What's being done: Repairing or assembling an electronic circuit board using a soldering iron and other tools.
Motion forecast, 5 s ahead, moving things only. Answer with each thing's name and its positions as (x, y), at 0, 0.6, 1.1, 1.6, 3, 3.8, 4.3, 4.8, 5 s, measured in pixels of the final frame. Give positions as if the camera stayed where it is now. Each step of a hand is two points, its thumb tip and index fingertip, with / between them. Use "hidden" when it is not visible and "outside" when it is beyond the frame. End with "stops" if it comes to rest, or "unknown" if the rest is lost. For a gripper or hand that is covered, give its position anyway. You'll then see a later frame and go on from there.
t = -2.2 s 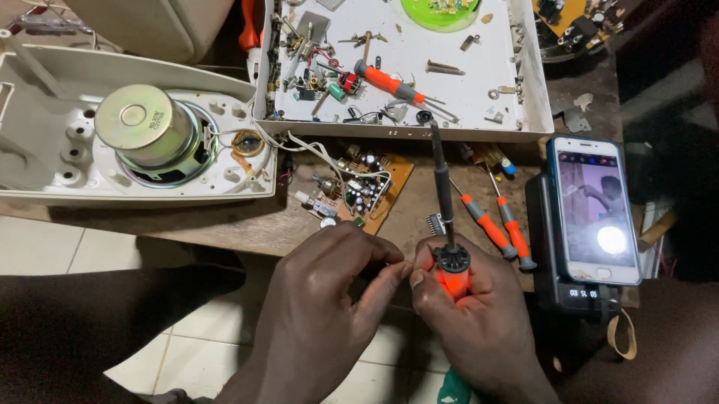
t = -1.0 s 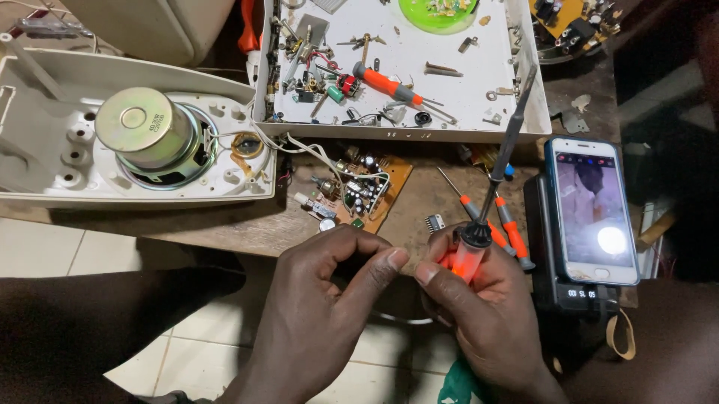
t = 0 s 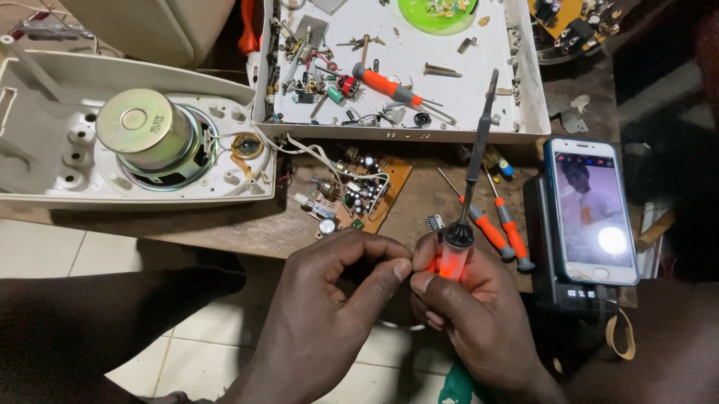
soldering iron with glowing red handle: (461, 227) (455, 232) (439, 244) (464, 220) (457, 216) (454, 216) stops
left hand: (402, 264)/(410, 264) (388, 270)/(381, 274) (372, 269)/(361, 271) (369, 245)/(354, 224) (338, 241)/(293, 184) (343, 233)/(305, 186) (342, 231)/(308, 193) (343, 235)/(310, 199) (366, 246)/(312, 194)
right hand: (417, 274)/(416, 270) (418, 276)/(405, 269) (407, 286)/(387, 274) (420, 259)/(411, 252) (417, 252)/(410, 248) (414, 252)/(408, 248) stops

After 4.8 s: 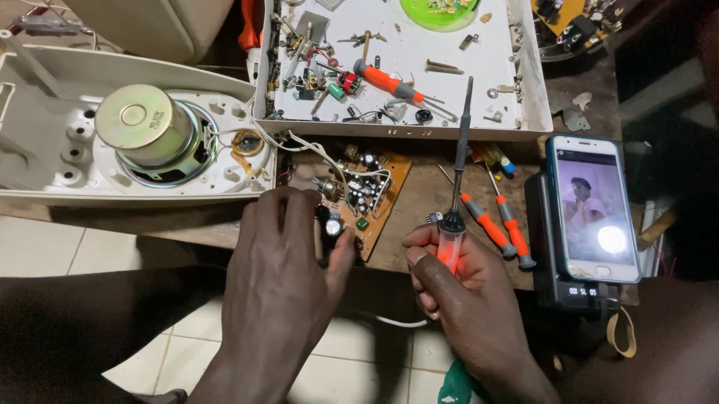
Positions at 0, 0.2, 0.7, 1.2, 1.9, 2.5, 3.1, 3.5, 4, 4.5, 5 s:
left hand: (346, 233)/(313, 197) (369, 244)/(315, 192) (363, 240)/(315, 185) (365, 242)/(316, 188) (364, 246)/(319, 194) (365, 247)/(321, 194) (345, 236)/(317, 196) (344, 240)/(317, 197) (345, 240)/(318, 198) (352, 234)/(328, 199) (356, 235)/(338, 209)

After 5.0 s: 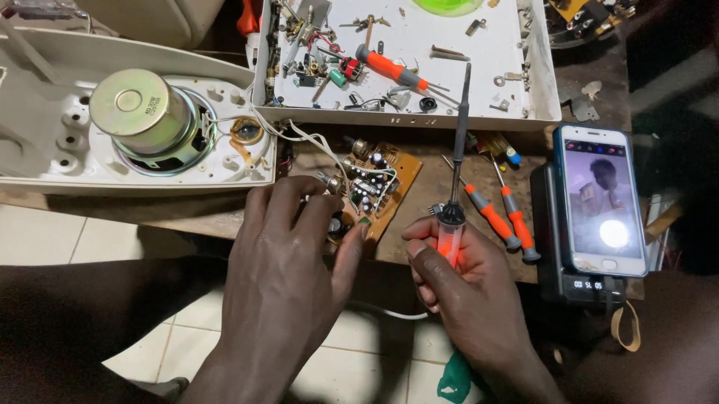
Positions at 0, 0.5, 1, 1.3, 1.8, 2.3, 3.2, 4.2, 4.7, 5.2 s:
soldering iron with glowing red handle: (453, 206) (452, 207) (452, 207) (453, 207) (446, 215) (429, 229) (421, 239) (416, 246) stops
left hand: (357, 227)/(338, 200) (356, 230)/(339, 208) (355, 231)/(340, 205) (358, 230)/(341, 208) (422, 256)/(404, 232) (424, 268)/(411, 233) (425, 270)/(416, 247) (429, 279)/(418, 239) stops
right hand: (414, 245)/(407, 242) (413, 244)/(408, 242) (414, 245)/(408, 243) (413, 246)/(408, 242) (412, 261)/(399, 245) (396, 272)/(391, 273) (388, 300)/(389, 291) (388, 303)/(385, 301) (388, 302)/(382, 304) (383, 302)/(373, 295)

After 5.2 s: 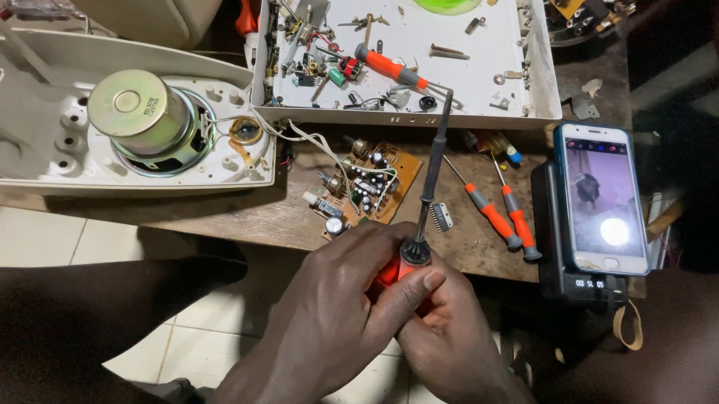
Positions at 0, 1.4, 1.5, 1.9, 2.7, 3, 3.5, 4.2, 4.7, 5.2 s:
soldering iron with glowing red handle: (417, 244) (381, 214) (382, 214) (382, 215) (379, 214) (402, 224) (407, 225) (422, 220) (417, 226) (394, 226)
left hand: (431, 276)/(419, 236) (401, 238)/(407, 242) (400, 238)/(405, 243) (401, 237)/(407, 235) (400, 238)/(410, 224) (419, 251)/(431, 218) (419, 255)/(409, 221) (394, 225)/(395, 226) (426, 257)/(402, 252) (393, 256)/(377, 257)

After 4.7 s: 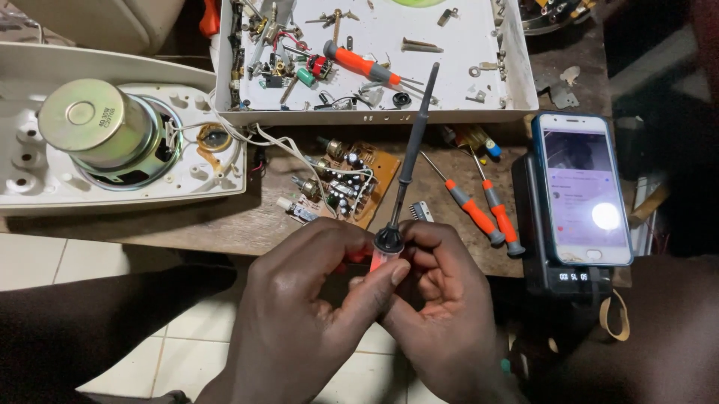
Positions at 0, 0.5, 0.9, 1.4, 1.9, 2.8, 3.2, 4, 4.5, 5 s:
soldering iron with glowing red handle: (391, 231) (367, 233) (356, 226) (332, 210) (319, 202) (323, 203) (324, 204) (326, 206) stops
left hand: (397, 265)/(374, 260) (367, 264)/(350, 266) (364, 254)/(341, 276) (348, 233)/(310, 273) (338, 224)/(327, 246) (341, 226)/(326, 252) (342, 226)/(330, 250) (343, 227)/(320, 259) (346, 227)/(324, 256) (349, 227)/(331, 251)
right hand: (365, 285)/(391, 239) (359, 293)/(377, 240) (475, 238)/(486, 212) (713, 167)/(687, 149) (670, 163)/(657, 138) (672, 162)/(679, 126) (670, 164)/(663, 134) (711, 160)/(689, 134) (717, 159)/(686, 143) (716, 162)/(686, 145)

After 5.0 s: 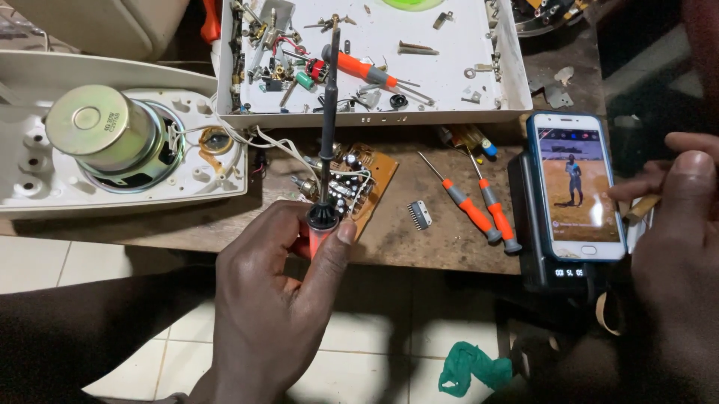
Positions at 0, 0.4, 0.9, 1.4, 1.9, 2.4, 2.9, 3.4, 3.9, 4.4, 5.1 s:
soldering iron with glowing red handle: (324, 208) (324, 209) (364, 225) (466, 208) (416, 213) (440, 209) (457, 203) (438, 205) (423, 215) (407, 221) (400, 224)
orange and green circuit board: (351, 190) (351, 190) (351, 190) (351, 190) (355, 181) (358, 207) (362, 223) (344, 221) (338, 230) (333, 224) (332, 226)
left hand: (343, 226)/(326, 250) (343, 227)/(326, 254) (388, 251)/(374, 244) (400, 212)/(382, 209) (358, 217)/(344, 176) (357, 232)/(344, 195) (333, 232)/(349, 219) (310, 212)/(327, 201) (314, 214)/(323, 204) (306, 210)/(312, 199) (308, 211)/(309, 201)
right hand: (700, 159)/(672, 143) (687, 160)/(665, 147) (422, 272)/(420, 237) (430, 255)/(418, 225) (394, 256)/(381, 223) (401, 237)/(399, 218) (389, 240)/(405, 213) (377, 246)/(393, 212) (369, 257)/(383, 214) (365, 258)/(371, 223) (361, 260)/(365, 224)

